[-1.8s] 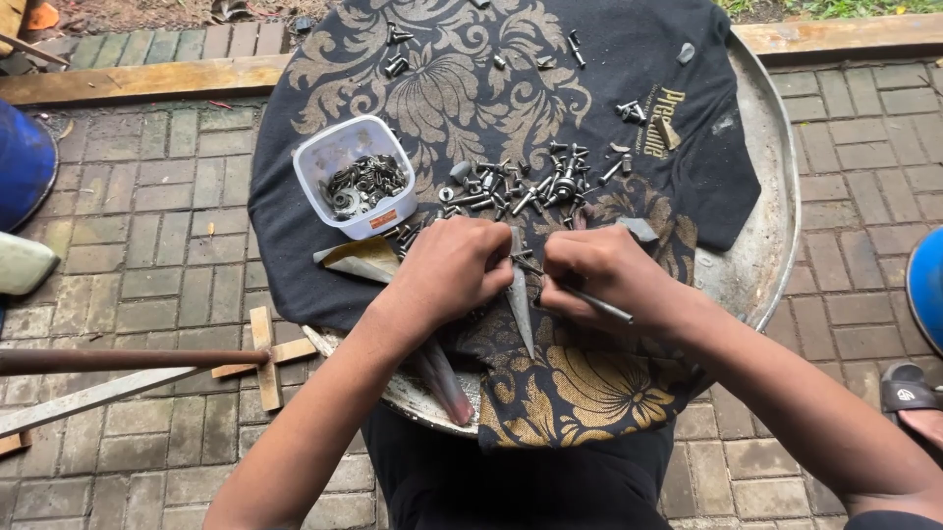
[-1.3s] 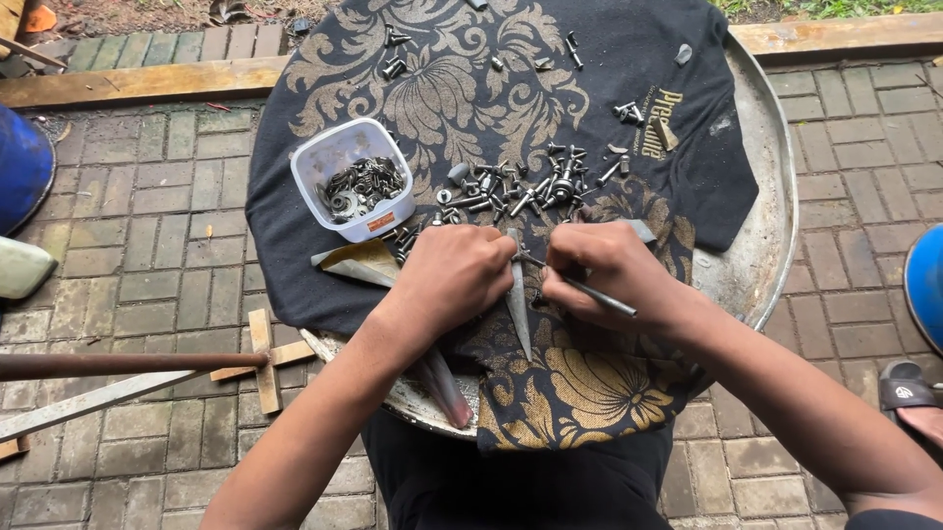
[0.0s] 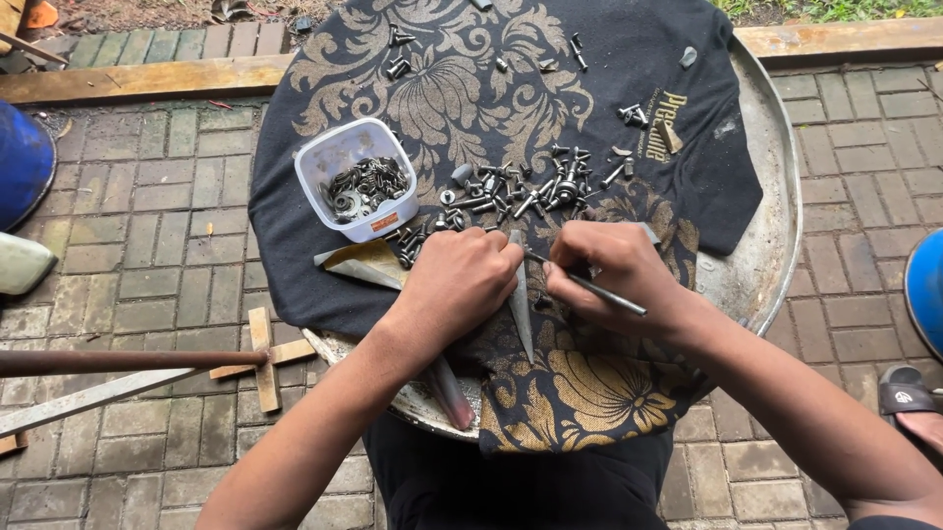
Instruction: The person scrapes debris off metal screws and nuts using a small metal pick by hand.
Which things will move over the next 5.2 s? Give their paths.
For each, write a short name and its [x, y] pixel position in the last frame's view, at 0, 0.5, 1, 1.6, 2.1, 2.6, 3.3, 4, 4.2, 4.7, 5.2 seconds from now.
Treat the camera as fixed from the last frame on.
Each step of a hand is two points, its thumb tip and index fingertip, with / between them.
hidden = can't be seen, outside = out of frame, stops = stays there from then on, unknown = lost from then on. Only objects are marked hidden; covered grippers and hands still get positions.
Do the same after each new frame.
thin metal pick: [589, 286] [590, 284] [583, 280] [583, 285] [580, 275] [584, 291] [575, 300] [577, 298] [576, 295] [582, 297] [584, 286]
right hand: [543, 261]/[573, 279] [547, 262]/[580, 279] [551, 256]/[573, 272] [548, 263]/[575, 278] [549, 257]/[557, 259] [547, 276]/[571, 286] [543, 282]/[572, 294] [540, 285]/[562, 291] [541, 279]/[566, 286] [541, 282]/[571, 290] [542, 264]/[568, 278]

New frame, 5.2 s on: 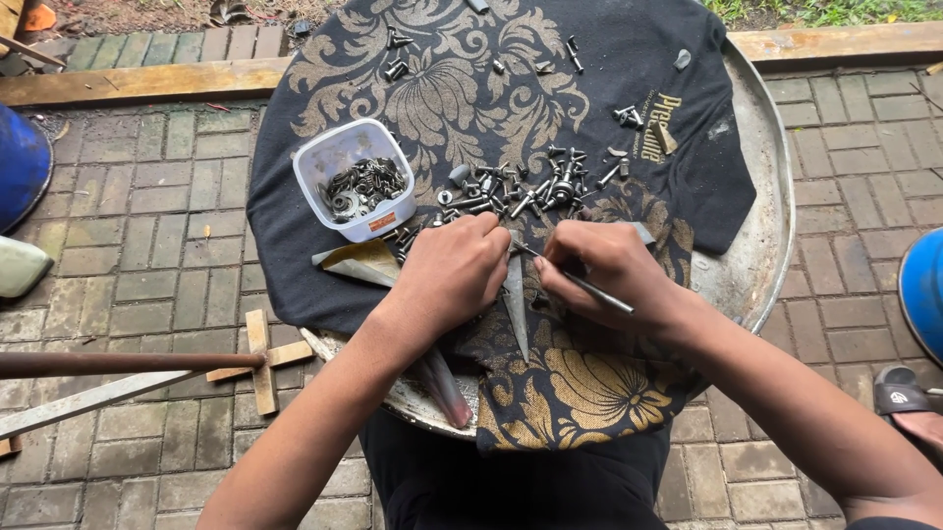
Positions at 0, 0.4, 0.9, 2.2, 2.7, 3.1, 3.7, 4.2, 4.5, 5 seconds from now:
thin metal pick: [579, 283] [576, 286] [573, 291] [578, 282] [576, 288] [574, 287] [575, 275] [579, 255] [583, 242] [573, 206]
right hand: [538, 260]/[563, 275] [536, 269]/[568, 278] [533, 272]/[563, 282] [539, 260]/[564, 274] [536, 265]/[561, 278] [535, 266]/[562, 279] [538, 252]/[560, 271] [545, 237]/[562, 252] [546, 248]/[551, 252] [530, 217]/[546, 230]

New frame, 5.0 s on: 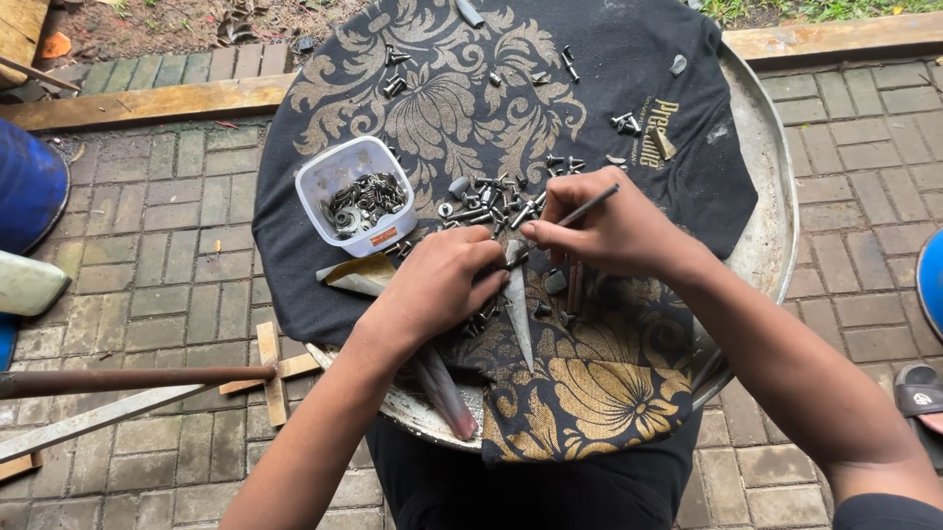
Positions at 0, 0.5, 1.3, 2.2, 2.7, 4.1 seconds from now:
thin metal pick: [572, 218] [582, 243] stops
right hand: [529, 231]/[545, 242] [533, 241]/[556, 256] [536, 233]/[567, 250] [544, 230]/[574, 249] [532, 242]/[567, 257] [534, 236]/[565, 254]

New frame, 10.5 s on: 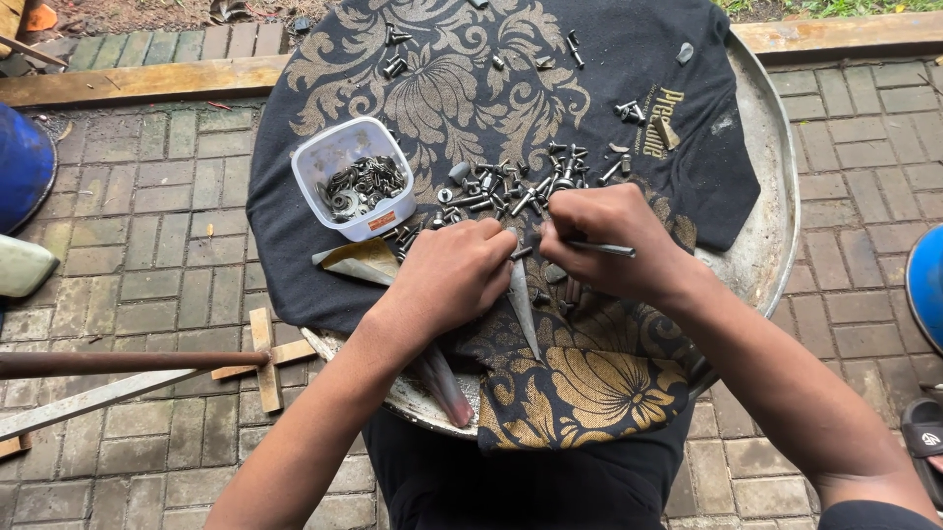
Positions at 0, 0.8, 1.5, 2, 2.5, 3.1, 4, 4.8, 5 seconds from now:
right hand: [545, 222]/[582, 244] [535, 239]/[575, 253] [544, 224]/[575, 243] [544, 219]/[576, 240] [535, 232]/[572, 250] [544, 221]/[578, 243] [540, 232]/[575, 249] [530, 249]/[571, 265] [534, 245]/[577, 258]

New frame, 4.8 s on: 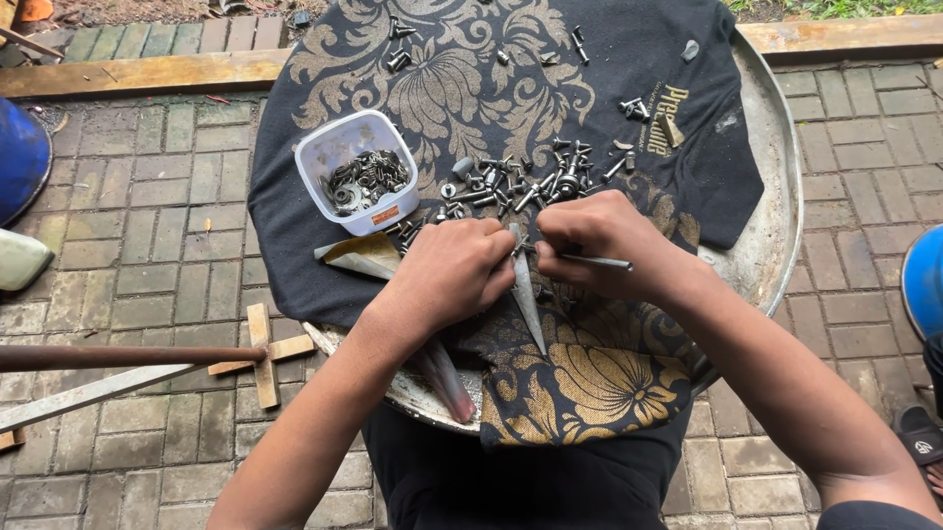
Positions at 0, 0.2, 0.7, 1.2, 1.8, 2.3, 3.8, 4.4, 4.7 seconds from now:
right hand: [533, 244]/[575, 260] [537, 240]/[580, 253] [534, 238]/[573, 253] [528, 240]/[568, 258] [538, 238]/[579, 252] [538, 234]/[579, 250] [539, 226]/[570, 247] [535, 228]/[570, 245] [532, 232]/[558, 241]

